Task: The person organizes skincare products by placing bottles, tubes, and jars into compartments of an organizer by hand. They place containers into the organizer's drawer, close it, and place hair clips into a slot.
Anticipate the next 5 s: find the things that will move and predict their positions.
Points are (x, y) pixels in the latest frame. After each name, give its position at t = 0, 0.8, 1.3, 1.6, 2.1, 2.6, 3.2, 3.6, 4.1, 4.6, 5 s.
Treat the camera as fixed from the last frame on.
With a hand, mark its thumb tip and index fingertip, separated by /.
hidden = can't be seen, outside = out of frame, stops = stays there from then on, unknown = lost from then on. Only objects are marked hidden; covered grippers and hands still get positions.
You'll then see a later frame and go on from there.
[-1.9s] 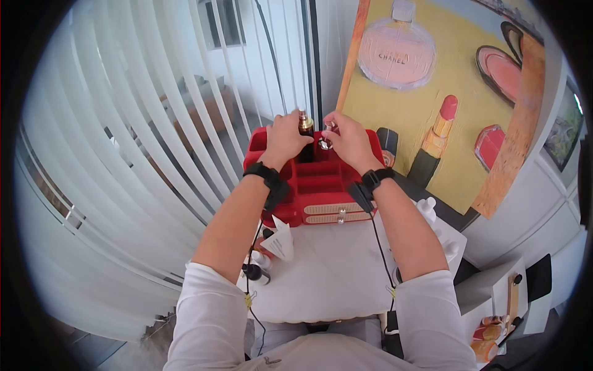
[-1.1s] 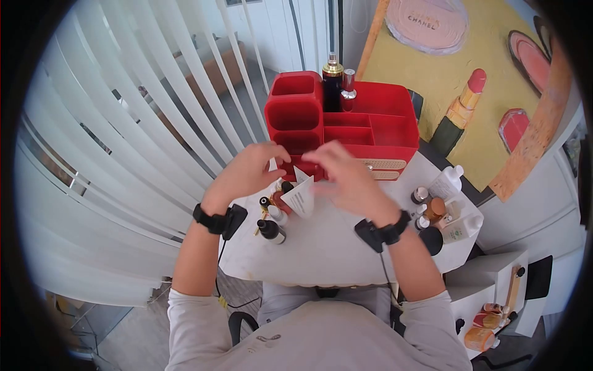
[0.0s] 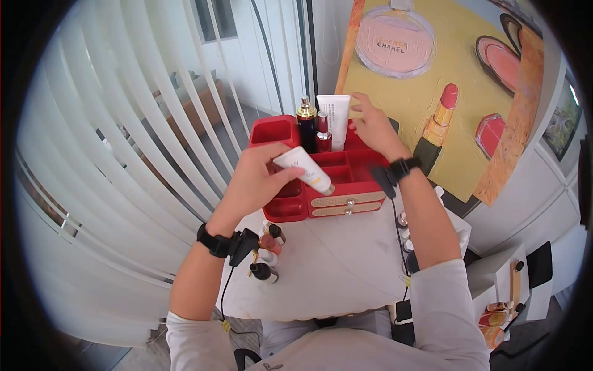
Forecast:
small white UV tube: (305, 170) (348, 131) stops
black spray bottle: (264, 273) (264, 273) (264, 273) (263, 272) (272, 278) (297, 223) (302, 266) (299, 267) (309, 252) (368, 174) (359, 122)
small white bottle with round cap: (267, 257) (267, 257) (267, 257) (267, 257) (284, 267) (352, 222) (313, 150) stops
coral bottle: (270, 244) (270, 244) (270, 244) (270, 245) (294, 261) (380, 214) (330, 141) (335, 151) (325, 151) stops
left hand: (299, 171)/(295, 159) (279, 178)/(280, 155) (238, 268)/(239, 255) (273, 283)/(255, 260) (285, 284)/(278, 266) (314, 239)/(301, 214) (315, 276)/(307, 255) (310, 276)/(301, 255) (313, 269)/(302, 251) (361, 212)/(349, 180) (321, 285)/(321, 271)
right hand: (355, 118)/(352, 103) (351, 137)/(355, 128) (355, 156)/(353, 138) (280, 252)/(263, 236) (291, 274)/(285, 262) (355, 222)/(359, 212) (311, 145)/(320, 139) (325, 161)/(328, 139) (332, 174)/(336, 135) (361, 185)/(368, 164) (355, 133)/(365, 127)

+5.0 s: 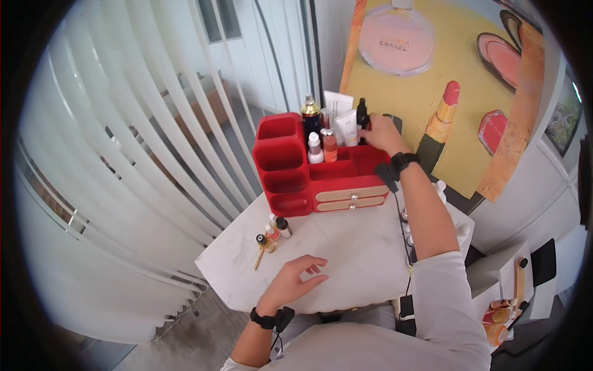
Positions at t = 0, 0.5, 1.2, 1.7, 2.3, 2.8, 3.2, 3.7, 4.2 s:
frosted bottle with black cap: (284, 227) (284, 227) (351, 181) (343, 149) stops
yellow oil bottle with black cap: (265, 243) (265, 243) (309, 228) (316, 165) stops
pink nail polish with white cap: (271, 234) (271, 234) hidden hidden (267, 235) (327, 180) (331, 167) stops
yellow nail polish with white cap: (272, 221) (272, 221) (272, 221) (275, 225) (277, 230) (361, 162) (345, 166) stops
left hand: (326, 277)/(325, 263) (264, 253)/(246, 239) (315, 236)/(307, 217) (321, 175)/(313, 156) (278, 244)/(272, 230) (334, 185)/(329, 169) (334, 173)/(337, 148) (337, 219)/(335, 217) (341, 229)/(340, 228)
right hand: (359, 129)/(369, 124) (329, 184)/(326, 176) (356, 189)/(363, 169) (347, 161)/(351, 140) (278, 236)/(270, 224) (364, 163)/(365, 151) (350, 175)/(351, 158) (387, 241)/(386, 228) (391, 240)/(395, 220)

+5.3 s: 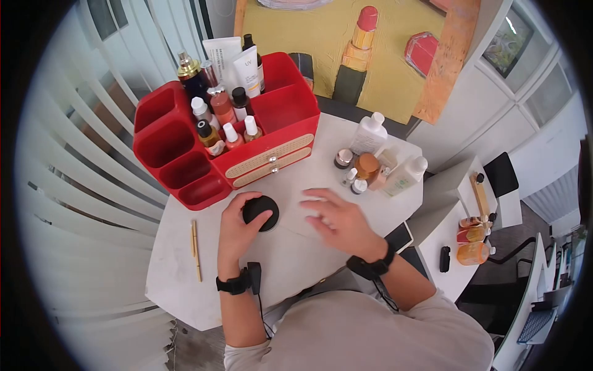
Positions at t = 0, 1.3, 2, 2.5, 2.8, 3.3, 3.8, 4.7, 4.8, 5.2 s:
round jar with black lid: (260, 213) (255, 228) (244, 243) stops
square white bottle: (406, 176) (390, 207) (246, 195) stops
clear rectangular bottle: (387, 159) (387, 159) (387, 159) (387, 159) (387, 159) (392, 157) (277, 60) (261, 56) stops
pink perfume bottle: (381, 177) (381, 177) (381, 177) (381, 177) (381, 177) (381, 177) (381, 177) (384, 181) (391, 184) (311, 65)
left hand: (267, 213)/(261, 197) (257, 216)/(260, 205) (257, 217)/(240, 185) (251, 219)/(235, 189) (250, 220)/(237, 190) (251, 219)/(236, 190) (253, 218)/(233, 183) (256, 218)/(238, 188) stops
right hand: (311, 226)/(306, 207) (379, 218)/(393, 187) (295, 212)/(288, 173) (386, 134)/(392, 102) (366, 134)/(366, 109) (390, 158)/(395, 147) (289, 56)/(281, 44) (387, 179)/(389, 171) (397, 176)/(396, 168) (327, 53)/(329, 47)

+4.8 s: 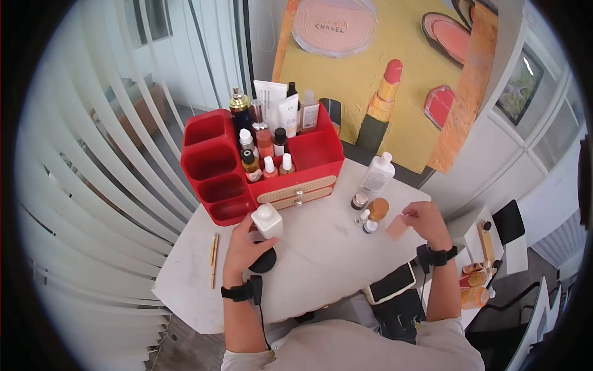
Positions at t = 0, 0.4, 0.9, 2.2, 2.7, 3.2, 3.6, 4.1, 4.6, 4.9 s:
pink perfume bottle: (398, 225) (342, 119) (320, 119) hidden (319, 119) stops
amber jar: (377, 210) (377, 210) (377, 210) (377, 210) (377, 210) (360, 148) (319, 143) stops
dark red jar with silver lid: (359, 200) (359, 200) (359, 200) (359, 200) (359, 200) (359, 200) (359, 200) (359, 200) (315, 226) (305, 138)
small clear bottle with white cap: (362, 217) (362, 217) (362, 217) (362, 217) (362, 217) (362, 217) (362, 217) (348, 226) (331, 237) (325, 162)
right hand: (405, 219)/(404, 212) (356, 110)/(357, 104) (330, 116)/(336, 107) (307, 128)/(307, 124) (368, 190)/(370, 182) (360, 158)/(369, 133) (322, 148)/(318, 128) (351, 208)/(362, 193) (319, 233)/(316, 216) (309, 144)/(306, 124)

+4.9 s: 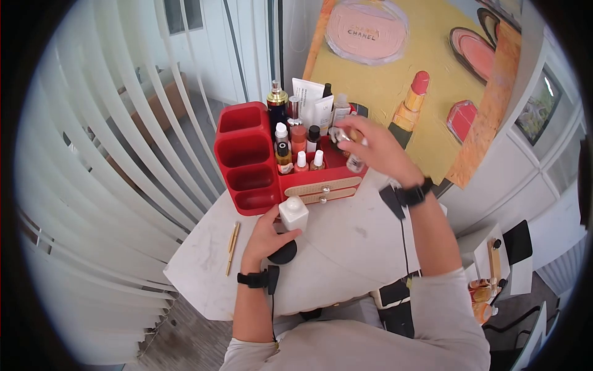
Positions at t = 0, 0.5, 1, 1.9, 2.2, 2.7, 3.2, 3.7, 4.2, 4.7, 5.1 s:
round jar with black lid: (284, 251) (284, 251) (284, 251) (284, 251) (284, 251) (284, 251) (284, 251) (284, 251) (284, 251) (281, 251) (285, 270)
square white bottle: (294, 214) (294, 214) (294, 215) (319, 230) (319, 230) (319, 230) (319, 230) (320, 229) (308, 259) (324, 229) (317, 213)
large white bottle: hidden hidden hidden (398, 181) (412, 138) (351, 132) (346, 139) stops
dark red jar with silver lid: (339, 136) (327, 141) (330, 146) (330, 146) (330, 146) hidden hidden hidden hidden hidden hidden
small clear bottle with white cap: (356, 161) (361, 157) (365, 153) stops
red drawer with woven front: (324, 196) (324, 196) (324, 196) (324, 196) (324, 196) (324, 196) (324, 196) (321, 198) (331, 223) stops
left hand: (301, 233)/(292, 205) (301, 233)/(292, 205) (295, 235)/(285, 206) (304, 252)/(304, 218) (288, 222)/(287, 207) (292, 241)/(292, 216) (293, 248)/(294, 215) (316, 248)/(316, 215) (303, 278)/(306, 248) (288, 268)/(277, 234) (290, 287)/(281, 252)
right hand: (342, 143)/(340, 124) (334, 155)/(328, 140) (351, 155)/(359, 127) (392, 186)/(408, 167) (410, 145)/(432, 128) (349, 137)/(358, 111) (373, 156)/(380, 141) (329, 212)/(320, 199) (336, 259)/(333, 235) (331, 234)/(329, 205) (337, 222)/(325, 200)

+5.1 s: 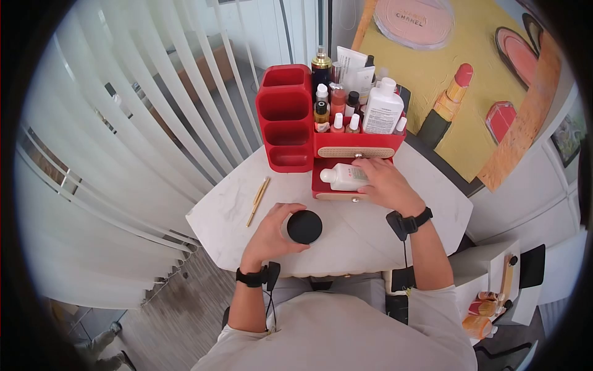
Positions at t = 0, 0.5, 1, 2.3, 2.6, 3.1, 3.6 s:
round jar with black lid: (304, 227) (326, 184) (350, 170) hidden hidden hidden hidden
square white bottle: (346, 177) (358, 171) hidden hidden hidden hidden hidden
red drawer with woven front: (352, 188) (352, 188) (352, 188) (351, 165) stops
long gold hair clip: (259, 201) (259, 201) (259, 201) (259, 201) (259, 201) (285, 182) hidden
left hand: (305, 246)/(304, 208) (333, 204)/(319, 167) (355, 188)/(344, 162) (342, 184)/(340, 170) (283, 204)/(279, 192) (277, 207)/(272, 209) (265, 160)/(272, 169)
right hand: (363, 190)/(355, 166) (367, 179)/(371, 176) (374, 175)/(366, 168) (403, 143)/(394, 143) (394, 148)/(391, 145) (391, 150)/(390, 144) (390, 152)/(390, 143)

